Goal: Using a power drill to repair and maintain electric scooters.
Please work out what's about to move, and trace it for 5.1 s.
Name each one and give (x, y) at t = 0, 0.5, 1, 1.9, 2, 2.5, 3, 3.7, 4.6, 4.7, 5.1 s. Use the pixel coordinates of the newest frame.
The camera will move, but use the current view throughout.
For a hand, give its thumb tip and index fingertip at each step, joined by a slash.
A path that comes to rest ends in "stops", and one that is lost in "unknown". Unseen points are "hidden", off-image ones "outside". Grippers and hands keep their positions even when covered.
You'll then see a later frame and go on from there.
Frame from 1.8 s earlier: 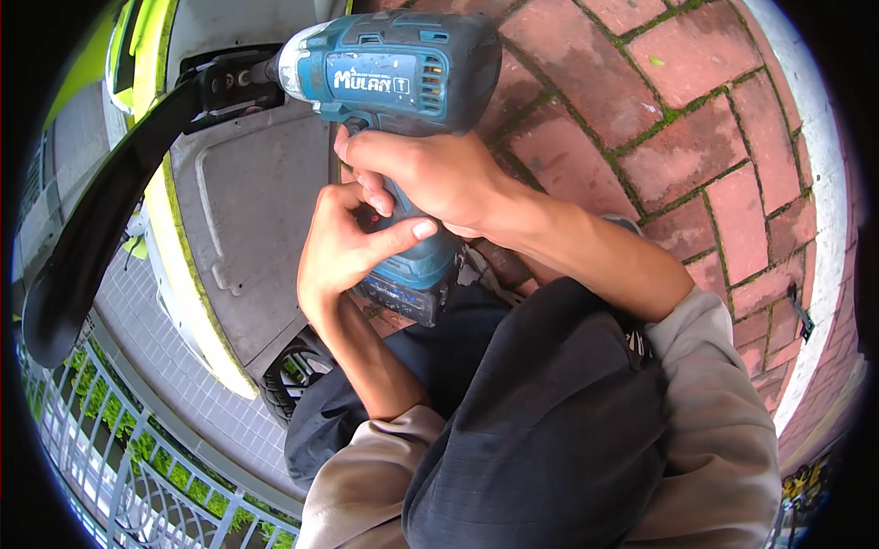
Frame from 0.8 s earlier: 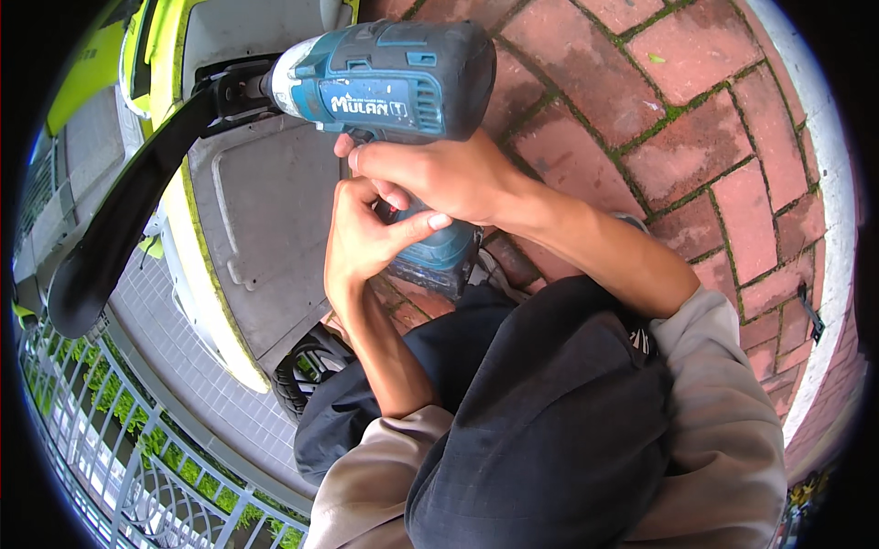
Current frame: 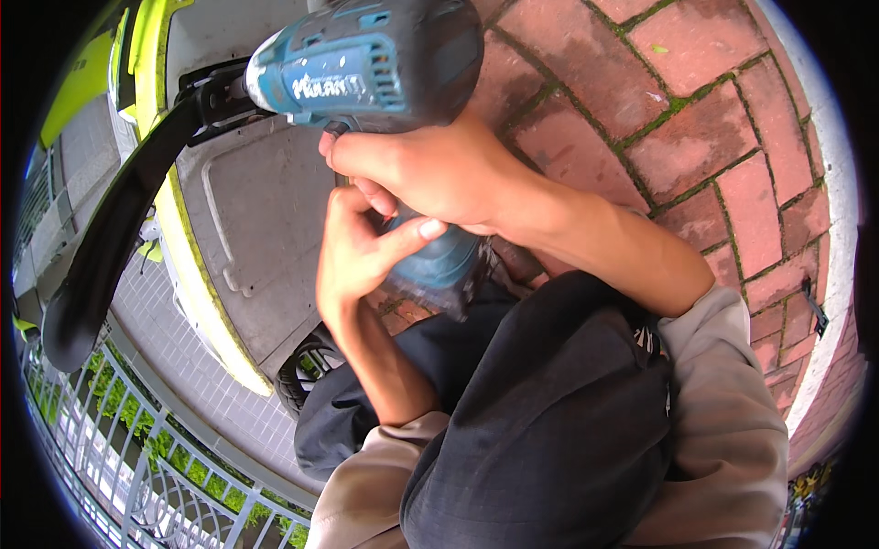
blue cordless power drill: (391, 107) (368, 102) (389, 81) (373, 73) (368, 72) (524, 100) (810, 317) (790, 378) stops
left hand: (437, 228)/(389, 221) (449, 189)/(412, 144) (472, 139)/(444, 95) (475, 132)/(432, 80) (470, 133)/(429, 81) (538, 187)/(506, 162) (752, 247)/(784, 189) outside unknown
right hand: (344, 165)/(352, 166) (347, 153)/(358, 132) (368, 126)/(370, 98) (365, 121)/(368, 95) (363, 119)/(367, 96) (473, 152)/(464, 124) (772, 262)/(780, 241) (785, 328)/(791, 325) (770, 444)/(789, 432) (790, 441)/(805, 414) (804, 380)/(812, 376)

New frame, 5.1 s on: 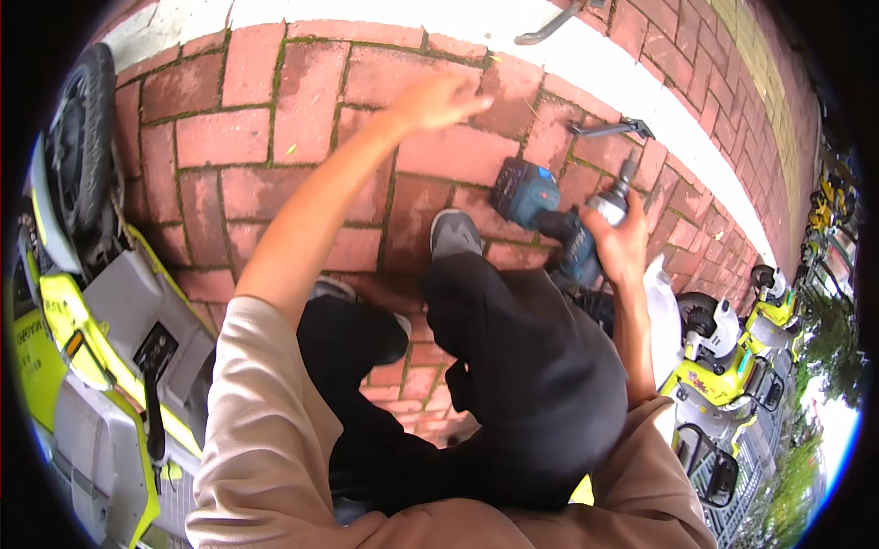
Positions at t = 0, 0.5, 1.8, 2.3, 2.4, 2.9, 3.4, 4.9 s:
blue cordless power drill: (570, 222) (595, 151) outside hidden hidden hidden hidden hidden
lime and gray electric scooter: (130, 364) (130, 364) (130, 364) (130, 364) (130, 364) (130, 364) (193, 388) (232, 384)
left hand: (489, 111)/(465, 84) (358, 332)/(343, 316) outside outside outside (181, 511)/(186, 506) (156, 479)/(158, 482) (135, 505)/(139, 508)
right hand: (586, 208)/(606, 192) (583, 150)/(610, 123) unknown

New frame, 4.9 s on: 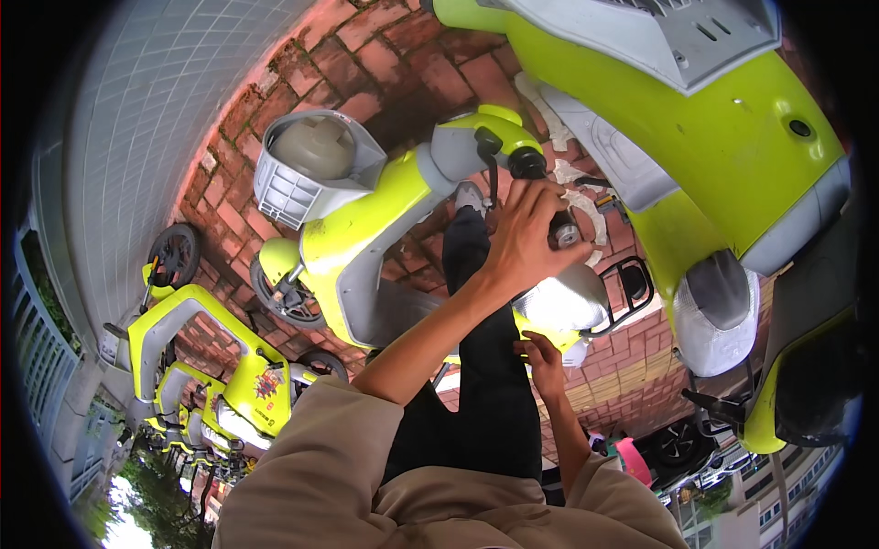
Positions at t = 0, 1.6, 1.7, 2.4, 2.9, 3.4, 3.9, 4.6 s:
lime and gray electric scooter: (405, 281) (407, 311) (404, 308) (412, 330) (438, 324) (371, 358) (390, 368) (400, 324)
left hand: (567, 220)/(564, 205) (441, 407)/(439, 410) (441, 412)/(439, 414) (367, 524)/(369, 511) outside/(333, 546) (290, 524)/(265, 521) (290, 523)/(275, 516) (354, 511)/(327, 510)
right hand: (531, 343)/(525, 334) (540, 290)/(520, 286) (535, 276)/(512, 273) (524, 312)/(504, 309) (538, 451)/(523, 432) (463, 488)/(440, 467) (484, 515)/(499, 508) (517, 494)/(528, 493)

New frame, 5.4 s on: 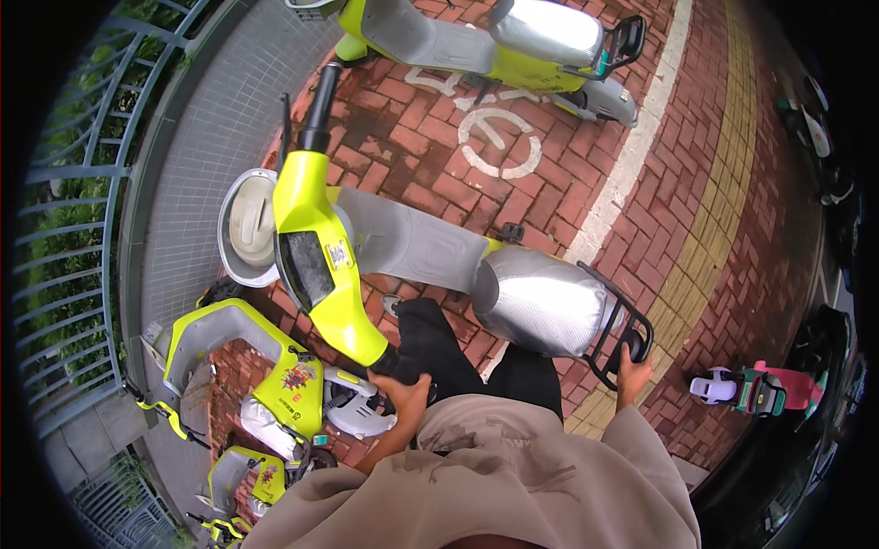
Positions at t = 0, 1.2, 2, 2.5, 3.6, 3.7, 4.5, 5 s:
lime and gray electric scooter: (426, 254) (277, 204) (273, 75) (271, 67) (277, 54) (299, 92) (281, 211) (281, 211)
left hand: (422, 372)/(372, 362) (194, 256)/(191, 213) (226, 148)/(220, 145) (214, 168)/(204, 163) (297, 108)/(279, 129) (302, 152)/(287, 164) (511, 444)/(516, 442) (494, 466)/(498, 462)
right hand: (628, 345)/(642, 348) (592, 264)/(569, 265) (536, 215)/(510, 213) (540, 179)/(512, 180) (511, 132)/(524, 150) (503, 132)/(514, 150) (379, 197)/(388, 199) (363, 375)/(368, 368)

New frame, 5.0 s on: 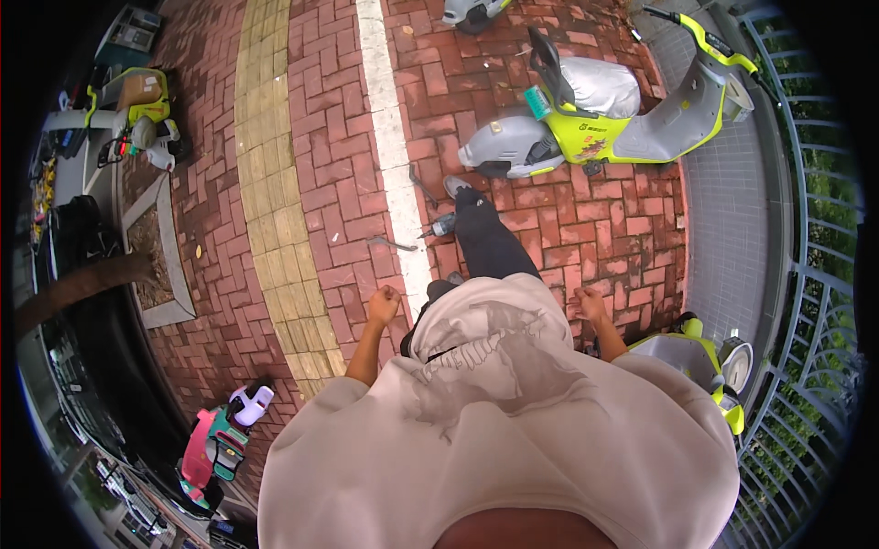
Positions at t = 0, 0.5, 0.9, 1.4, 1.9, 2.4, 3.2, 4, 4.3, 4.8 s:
blue cordless power drill: (441, 225) (441, 225) (441, 225) (441, 225) (441, 225) (441, 225) (449, 226) (381, 163) (372, 136) (364, 143)
left hand: (398, 295)/(395, 296) (333, 232)/(335, 235) (316, 99)/(318, 102) outside outside (597, 24)/(599, 29) (534, 37)/(558, 40) (549, 27)/(567, 32) (544, 35)/(566, 46) (531, 48)/(554, 61)
right hand: (576, 288)/(573, 290) (484, 108)/(480, 111) (481, 69)/(477, 72) (438, 116)/(433, 120) (454, 62)/(449, 66) (489, 39)/(480, 45) (461, 219)/(449, 240) (385, 159)/(371, 164) (373, 129)/(361, 130) (368, 128)/(364, 133)

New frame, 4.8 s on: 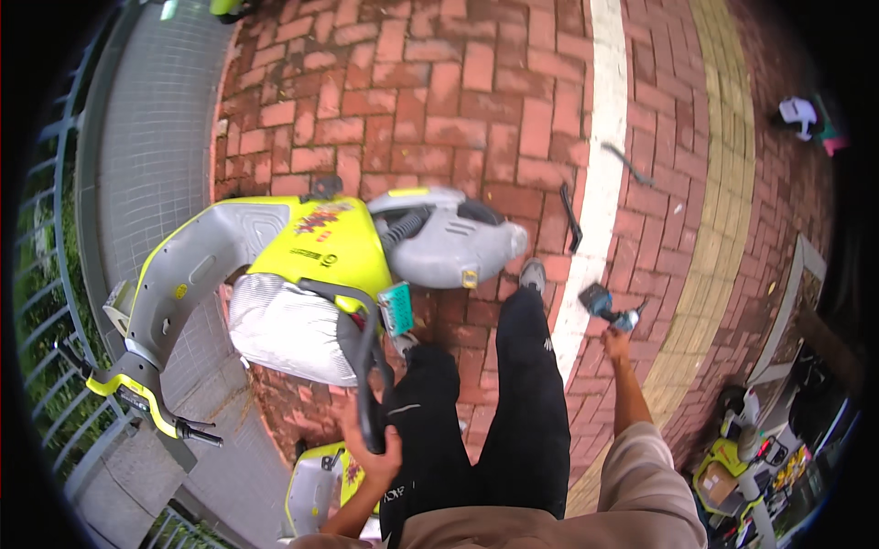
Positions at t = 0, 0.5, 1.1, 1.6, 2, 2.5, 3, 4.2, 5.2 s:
lime and gray electric scooter with red sticker: (288, 261) (262, 279) (261, 279) (291, 296) (278, 271) (280, 242) (290, 165) (332, 107) (301, 134)
left hand: (390, 428)/(353, 401) (246, 441)/(225, 447) (200, 409)/(205, 415) (240, 447)/(244, 451) (171, 382)/(175, 387) (107, 259)/(116, 264) (127, 100)/(131, 103) (245, 5)/(246, 6) (309, 311)/(309, 310)
right hand: (604, 331)/(608, 326) (412, 422)/(406, 397) (379, 399)/(399, 388) (474, 355)/(500, 340) (453, 211)/(476, 206) (428, 47)/(447, 57) outside outside (574, 77)/(580, 76)

